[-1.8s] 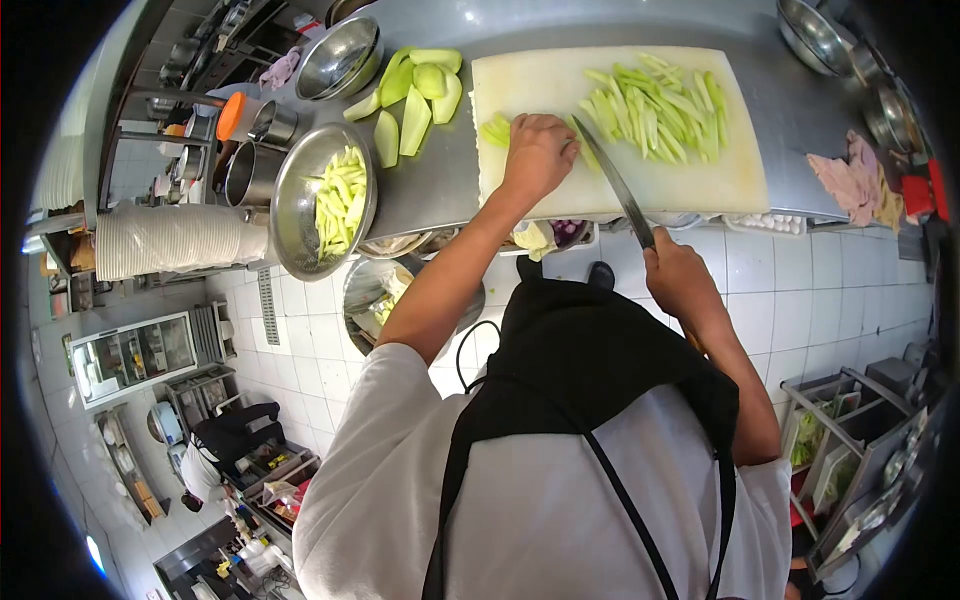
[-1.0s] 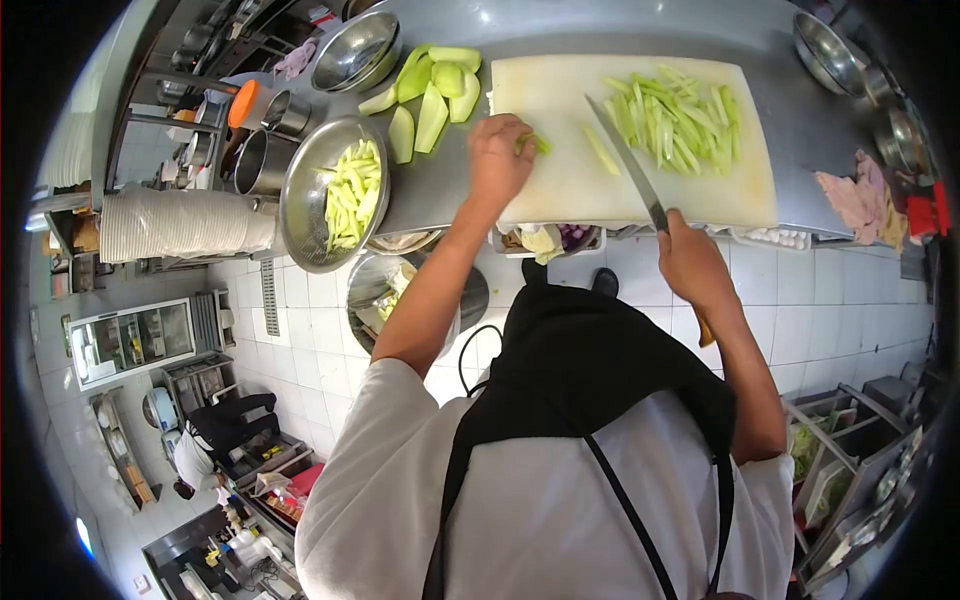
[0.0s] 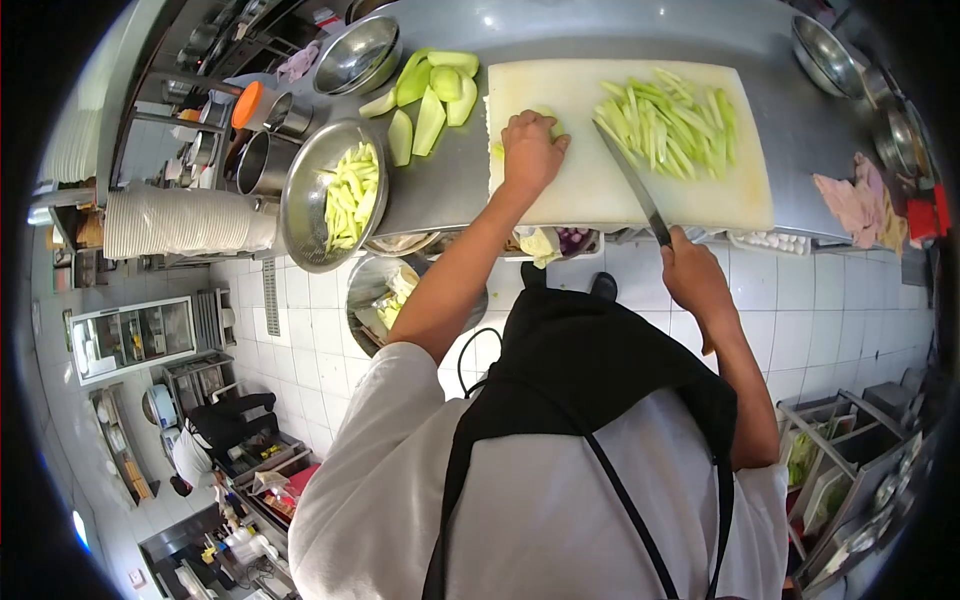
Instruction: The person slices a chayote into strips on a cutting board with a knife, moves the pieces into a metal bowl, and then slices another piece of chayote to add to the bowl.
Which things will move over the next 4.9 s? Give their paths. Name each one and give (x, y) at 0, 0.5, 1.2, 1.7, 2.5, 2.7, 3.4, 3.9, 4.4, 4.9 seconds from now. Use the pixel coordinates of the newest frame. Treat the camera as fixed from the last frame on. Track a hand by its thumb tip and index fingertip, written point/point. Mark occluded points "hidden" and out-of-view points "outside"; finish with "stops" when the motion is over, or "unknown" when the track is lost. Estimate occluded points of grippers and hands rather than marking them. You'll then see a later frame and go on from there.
long knife with orange handle: (648, 206) (642, 204) (635, 195) (636, 189) (637, 212) (633, 213) (618, 215) (648, 198) (671, 181) (765, 185)
thin chayote slice: (550, 124) (580, 136) (580, 134) (572, 127) (585, 160) (589, 161) (588, 151) hidden hidden hidden
small chayote slice: (498, 150) (498, 150) (498, 150) (498, 150) (498, 150) (498, 150) (516, 154) (535, 134) (613, 111) hidden
left hand: (565, 140)/(553, 125) (570, 135)/(563, 126) (568, 127)/(570, 125) (554, 127)/(553, 118) (585, 162)/(584, 151) (587, 162)/(588, 154) (512, 164)/(521, 139) (534, 149)/(528, 130) (615, 129)/(597, 116) (568, 127)/(536, 116)
right hand: (667, 250)/(673, 240) (664, 250)/(670, 238) (655, 234)/(661, 228) (658, 228)/(666, 223) (657, 254)/(665, 240) (656, 255)/(662, 242) (647, 258)/(653, 254) (665, 238)/(672, 229) (684, 222)/(689, 217) (766, 219)/(773, 211)

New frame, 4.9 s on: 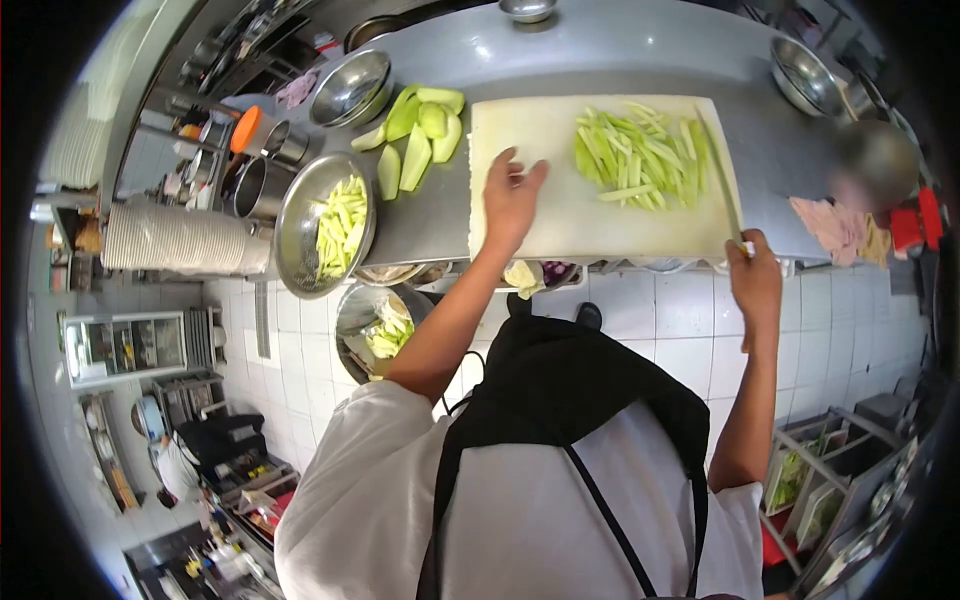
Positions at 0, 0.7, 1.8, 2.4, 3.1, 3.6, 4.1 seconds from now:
long knife with orange handle: (732, 213) (772, 201) (762, 172) (761, 187) stops
metal bowl of chayote strips: (324, 225) (321, 230) (569, 353) (592, 355) (619, 340) (631, 340) (633, 339)
stray chayote strip: hidden (757, 142) (724, 106) (741, 125) (741, 125) (719, 112) (711, 155)
left hand: (542, 166)/(514, 155) (350, 261)/(348, 248) (559, 418)/(554, 402) (581, 421)/(575, 408) (599, 407)/(590, 391) (610, 405)/(602, 389) (613, 399)/(605, 389)
right hand: (735, 246)/(742, 238) (759, 236)/(773, 233) (772, 208)/(783, 193) (778, 195)/(791, 186) (747, 206)/(743, 197) (720, 115)/(721, 102) (718, 162)/(713, 149)

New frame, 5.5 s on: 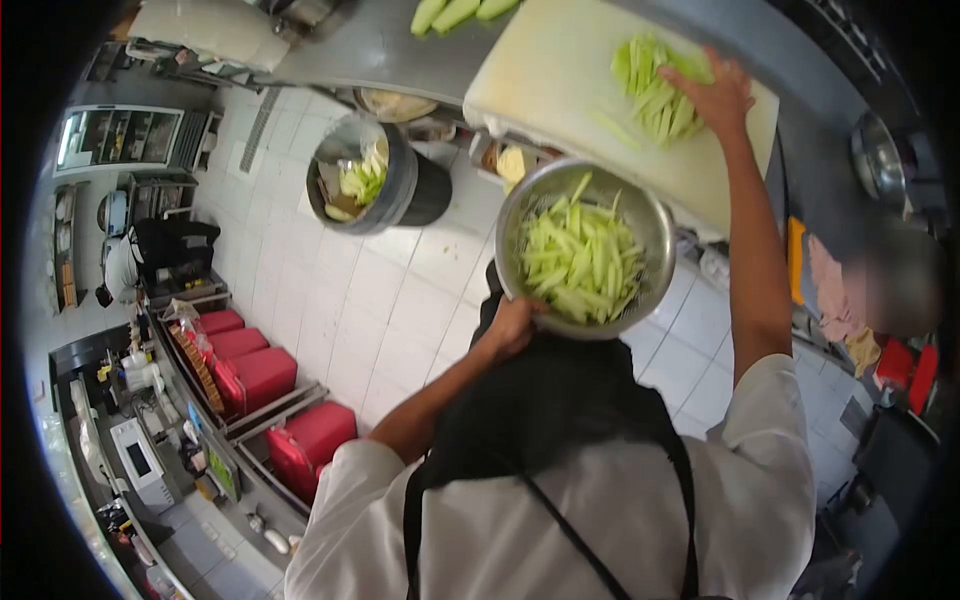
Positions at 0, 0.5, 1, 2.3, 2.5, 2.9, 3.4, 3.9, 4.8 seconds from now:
long knife with orange handle: (786, 202) (786, 202) (786, 202) (786, 202) (786, 202) (791, 204) (803, 209) (711, 113) (687, 134)
metal bowl of chayote strips: (585, 249) (582, 243) (574, 240) (549, 253) (489, 259) (357, 149) (348, 48) (353, 31) (353, 31)
pile of chayote strips: (663, 90) (656, 99) (631, 78) (542, 258) (477, 264) (355, 155) (350, 51) hidden hidden
left hand: (543, 307)/(547, 286) (544, 302)/(544, 281) (541, 297)/(543, 276) (514, 314)/(516, 303) (466, 331)/(461, 299) (359, 231)/(360, 213) (348, 93)/(357, 85) (451, 33)/(453, 13) outside
right hand: (671, 73)/(711, 55) (672, 114)/(686, 91) (598, 186)/(622, 158) (624, 192)/(624, 182) (657, 197)/(657, 190) (786, 242)/(804, 225) (802, 244)/(816, 241) (688, 147)/(709, 150) (664, 174)/(671, 176)

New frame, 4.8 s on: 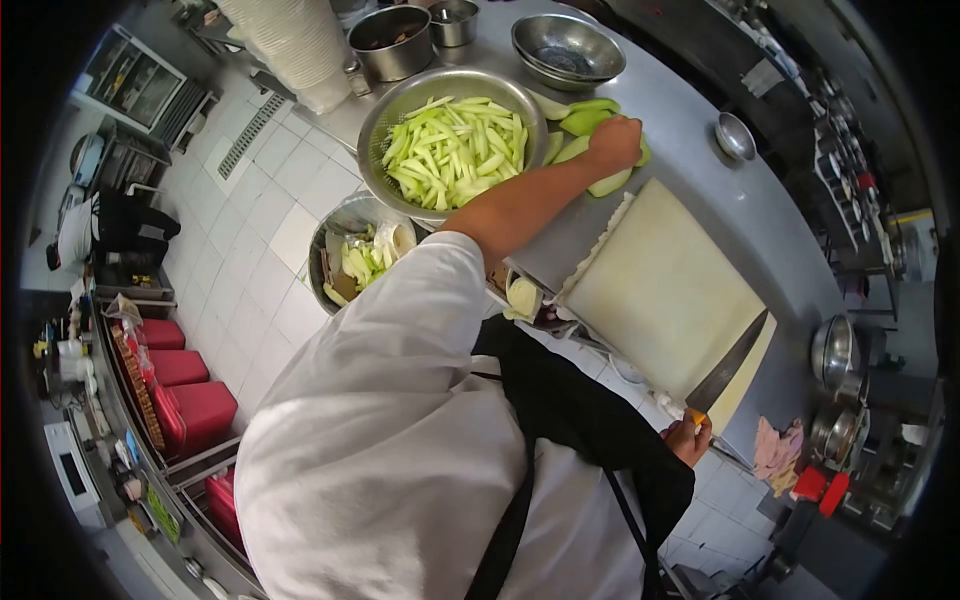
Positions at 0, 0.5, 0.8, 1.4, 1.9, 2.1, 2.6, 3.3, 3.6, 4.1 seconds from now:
long knife with orange handle: (715, 382) (720, 391) (705, 401) (701, 399) (700, 395) (701, 396) (701, 401) (701, 399) (699, 403) (694, 417)
peeled chayote wedge: (624, 157) (688, 326) (689, 317) (680, 320) (690, 327) (696, 333) (685, 317) (688, 339) stops
left hand: (631, 150)/(632, 138) (669, 312)/(692, 317) (655, 322)/(676, 305) (655, 338)/(670, 323) (672, 341)/(685, 324) (695, 354)/(704, 322) (657, 323)/(685, 315) (674, 350)/(688, 344) (685, 338)/(695, 333) (685, 333)/(694, 328)
right hand: (692, 411)/(694, 409) (707, 421)/(707, 411) (692, 435)/(695, 427) (690, 430)/(696, 424) (689, 432)/(697, 418) (690, 432)/(697, 419) (691, 425)/(694, 421) (690, 433)/(697, 420) (690, 441)/(696, 428) (687, 462)/(687, 453)

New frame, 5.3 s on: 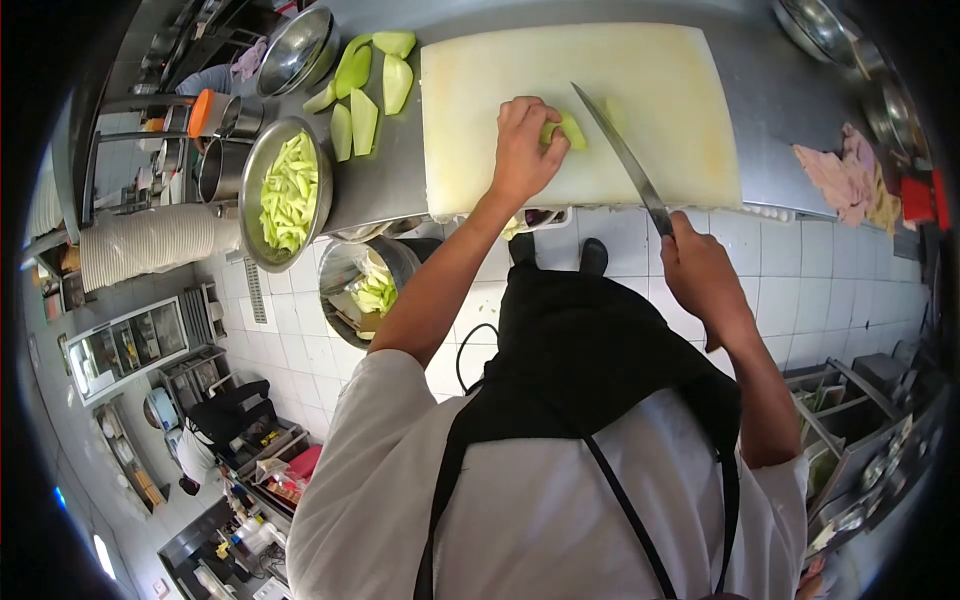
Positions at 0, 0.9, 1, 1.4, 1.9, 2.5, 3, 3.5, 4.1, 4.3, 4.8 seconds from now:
long knife with orange handle: (645, 189) (645, 190) (645, 196) (619, 195) (636, 196) (621, 192) (620, 200) (623, 191) (598, 183) (615, 187) (593, 186)
peeled chayote wedge: (562, 130) (560, 132) (560, 133) (560, 135) (549, 131) (544, 131) (540, 132) (535, 132) (530, 132) stops
left hand: (557, 133)/(555, 120) (547, 134)/(550, 124) (547, 132)/(551, 123) (547, 134)/(549, 125) (537, 135)/(534, 124) (536, 135)/(532, 127) (528, 132)/(527, 127) (524, 131)/(521, 125) (521, 138)/(519, 131) (511, 130)/(509, 122) (509, 123)/(508, 117)
right hand: (668, 240)/(673, 233) (672, 240)/(679, 238) (675, 250)/(680, 247) (649, 248)/(655, 242) (669, 252)/(675, 249) (648, 230)/(653, 220) (656, 254)/(661, 247) (654, 243)/(661, 227) (628, 224)/(636, 213) (642, 234)/(652, 224) (623, 225)/(629, 210)

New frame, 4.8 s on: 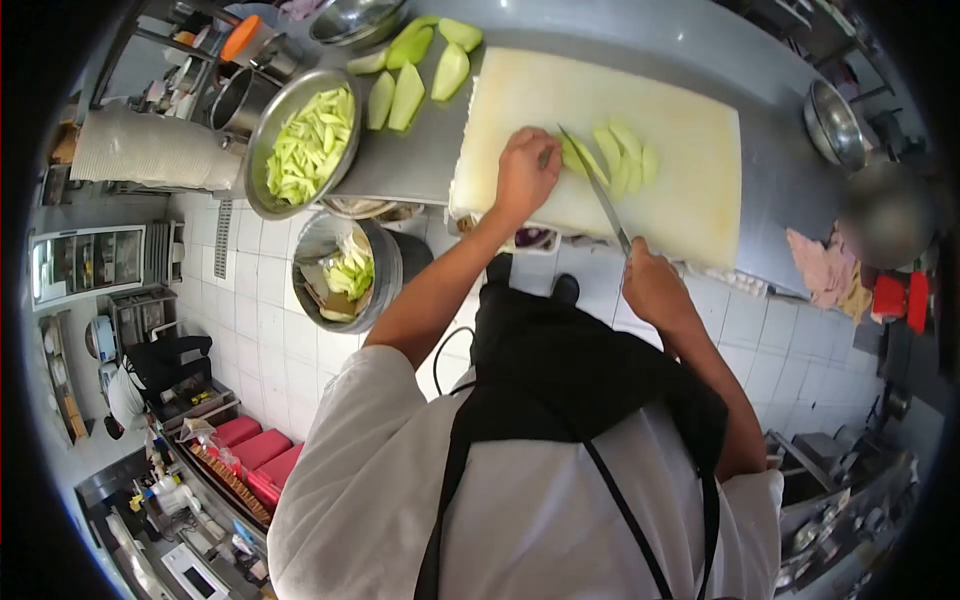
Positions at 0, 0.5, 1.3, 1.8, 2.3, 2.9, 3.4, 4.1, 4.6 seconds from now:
long knife with orange handle: (614, 220) (620, 225) (613, 220) (608, 220) (695, 250) (691, 261) (688, 258) (675, 255) (702, 266)
peeled chayote wedge: (569, 153) (564, 152) (559, 151) (567, 145) (614, 153) (614, 152) (612, 150) (610, 156) (616, 161)
left hand: (556, 143)/(556, 137) (553, 149)/(552, 145) (547, 148)/(546, 143) (551, 151)/(550, 147) (637, 182)/(639, 165) (660, 174)/(664, 170) (662, 176)/(665, 175) (615, 137)/(613, 120) (663, 180)/(662, 164)
right hand: (633, 262)/(638, 250) (643, 275)/(650, 266) (636, 267)/(642, 259) (628, 259)/(636, 254) (695, 294)/(699, 298) (691, 308)/(696, 310) (690, 306)/(695, 309) (684, 301)/(689, 301) (702, 310)/(706, 309)

